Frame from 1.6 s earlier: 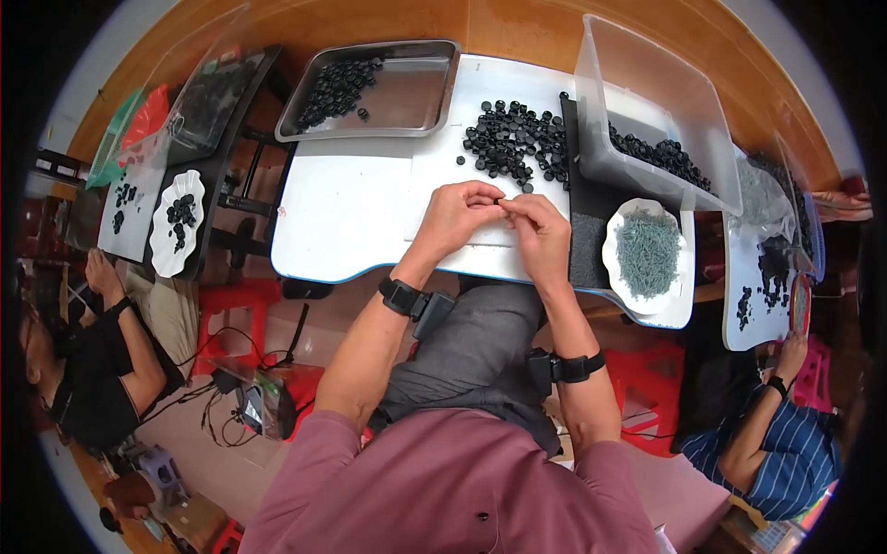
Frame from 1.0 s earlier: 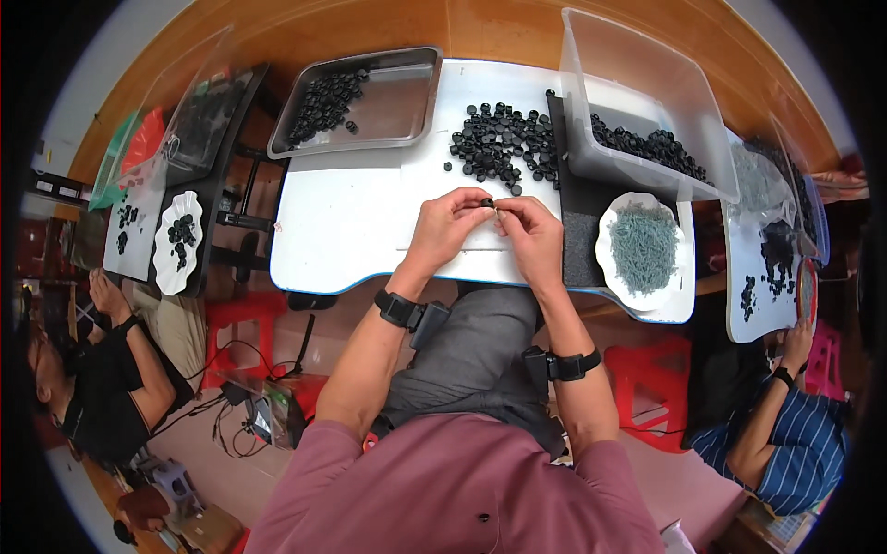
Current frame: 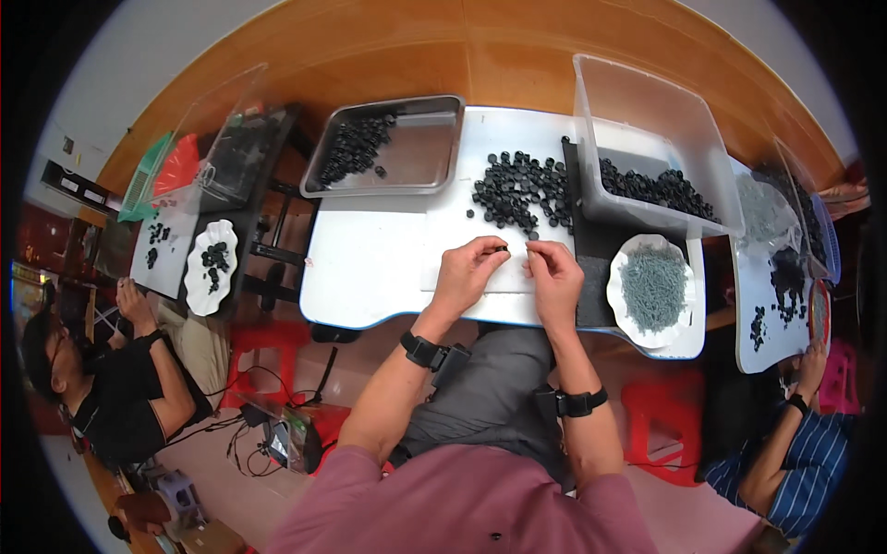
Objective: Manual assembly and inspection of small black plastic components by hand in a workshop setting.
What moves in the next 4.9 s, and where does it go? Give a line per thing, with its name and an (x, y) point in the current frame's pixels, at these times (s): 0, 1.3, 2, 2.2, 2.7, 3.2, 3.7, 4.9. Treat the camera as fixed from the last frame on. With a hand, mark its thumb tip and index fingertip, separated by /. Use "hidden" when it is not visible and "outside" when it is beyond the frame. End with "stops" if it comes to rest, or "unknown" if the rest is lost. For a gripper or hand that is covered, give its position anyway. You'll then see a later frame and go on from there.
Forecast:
small black plastic insert: (470, 213) (480, 217) (508, 239) (509, 240) (513, 244) stops
tiny grey-green spring: hidden hidden hidden hidden (594, 262) (522, 246) hidden (519, 251)
left hand: (504, 255)/(500, 243) (479, 226)/(475, 212) (505, 245)/(503, 228) (507, 247)/(504, 231) (509, 250)/(512, 239) stops
right hand: (534, 252)/(529, 245) (539, 250)/(536, 242) (650, 278)/(652, 268) (640, 279)/(643, 267) (601, 266)/(601, 254) (532, 253)/(528, 236) (528, 254)/(522, 242) (521, 256)/(521, 248)

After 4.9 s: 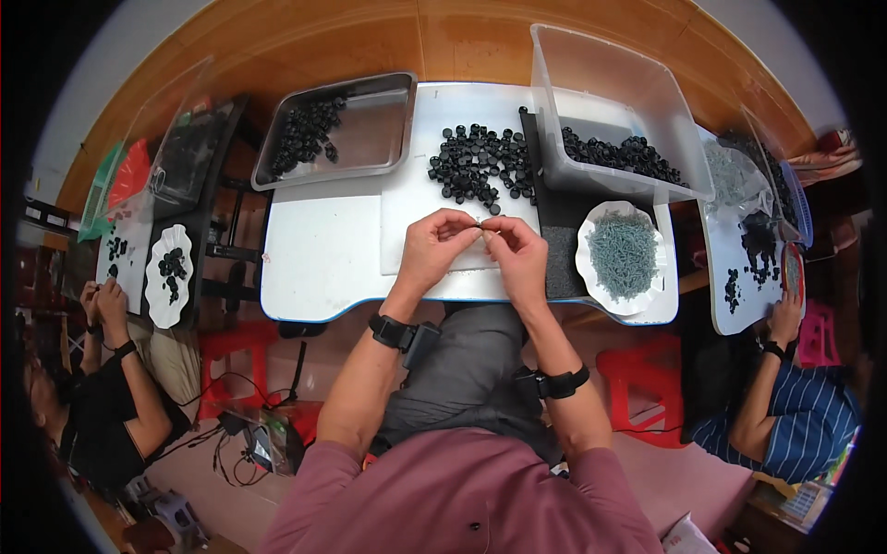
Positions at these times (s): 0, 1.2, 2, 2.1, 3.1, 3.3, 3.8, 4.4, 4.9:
small black plastic insert: (478, 226) (487, 225) (497, 224) (497, 223) (496, 224) (498, 222) (493, 226) (483, 229) (484, 231)
black plastic cap: hidden hidden hidden hidden (463, 215) (466, 218) (473, 225) (472, 230) (475, 232)
left hand: (474, 232)/(473, 222) (475, 229)/(479, 220) (458, 201)/(450, 187) (459, 201)/(450, 186) (464, 233)/(458, 214) (477, 237)/(474, 219) (470, 234)/(468, 219) (469, 237)/(468, 221) (471, 242)/(471, 225)
right hand: (485, 233)/(484, 225) (486, 234)/(490, 223) (496, 232)/(501, 221) (496, 232)/(501, 221) (495, 231)/(501, 221) (496, 230)/(503, 220) (494, 233)/(499, 222) (487, 238)/(490, 224) (487, 239)/(490, 226)

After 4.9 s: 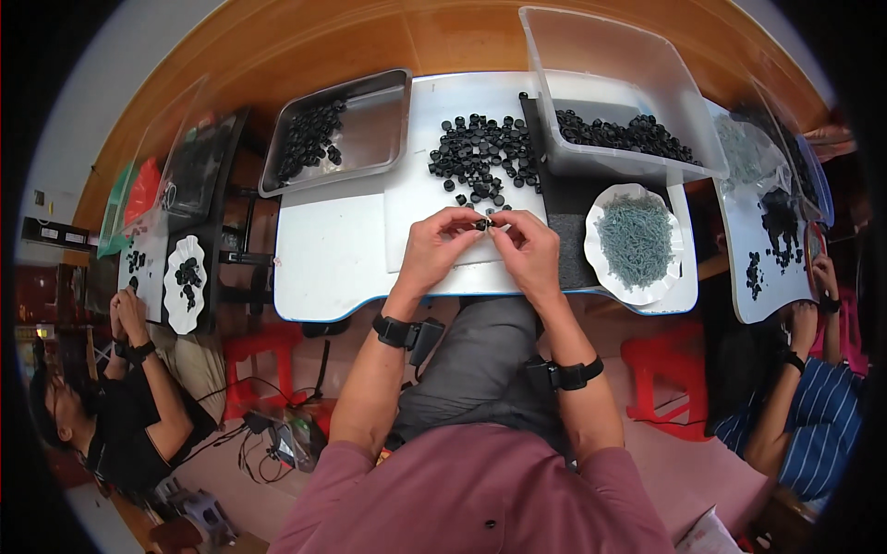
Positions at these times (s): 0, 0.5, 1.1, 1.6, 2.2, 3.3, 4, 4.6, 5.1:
black plastic cap: (481, 224) (484, 224) (484, 224) (483, 222) (482, 224) (480, 224) (465, 214) stops
left hand: (478, 235)/(477, 217) (480, 234)/(479, 216) (479, 234)/(480, 217) (477, 232)/(478, 216) (478, 235)/(477, 218) (476, 232)/(475, 217) (467, 221)/(469, 207) (463, 217)/(468, 206) (462, 214)/(468, 204)

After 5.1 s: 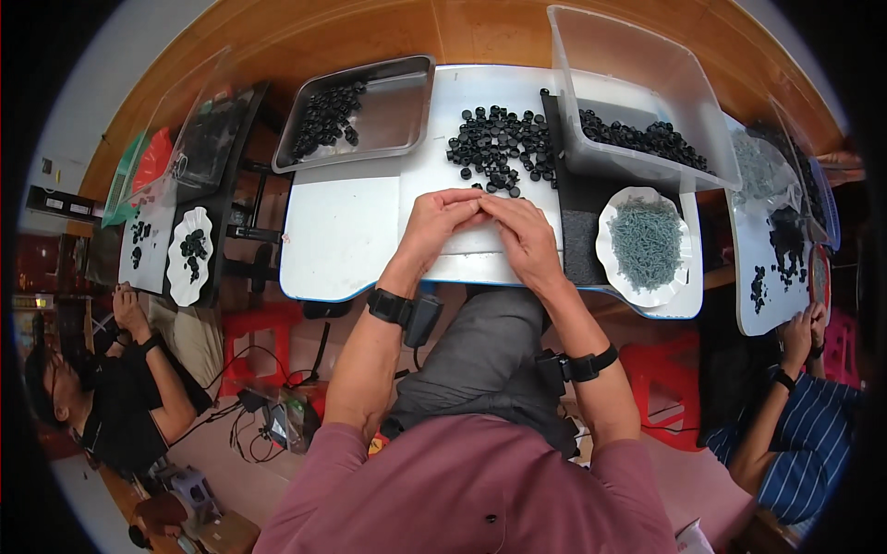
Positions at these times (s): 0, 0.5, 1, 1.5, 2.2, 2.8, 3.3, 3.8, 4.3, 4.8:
left hand: (476, 203)/(482, 194) (482, 214)/(484, 202) (481, 214)/(483, 200) (481, 213)/(481, 200) (415, 143)/(399, 119) (482, 206)/(482, 184) (487, 211)/(484, 199) (486, 214)/(488, 201) stops
right hand: (501, 225)/(485, 202) (494, 219)/(493, 213) (495, 218)/(491, 207) (508, 210)/(505, 200) (528, 202)/(527, 193) (519, 207)/(520, 201) (518, 212)/(519, 206) (635, 228)/(637, 222) (643, 229)/(643, 225) (632, 232)/(633, 228)

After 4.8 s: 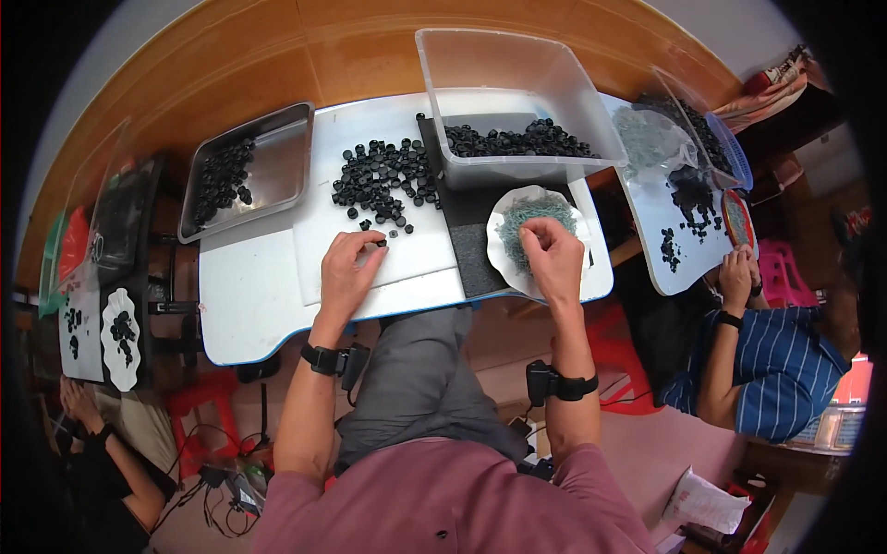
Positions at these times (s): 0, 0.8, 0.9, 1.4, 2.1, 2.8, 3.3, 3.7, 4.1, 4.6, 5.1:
small black plastic insert: (381, 244) (370, 241) (369, 240) (368, 242) (363, 242) (370, 243) stops
tiny grey-green spring: (521, 229) (416, 238) (416, 238) (416, 238) (404, 232) (394, 236) (394, 238) (396, 238) (395, 241) (393, 243) (399, 239)
right hand: (526, 232)/(526, 228) (441, 224)/(443, 219) (442, 233)/(442, 228) (429, 235)/(430, 234) (412, 231)/(416, 230) (401, 234)/(398, 227) (400, 238)/(399, 232) (403, 241)/(400, 235) (402, 241)/(401, 235) (399, 242)/(398, 237) (406, 237)/(406, 234)

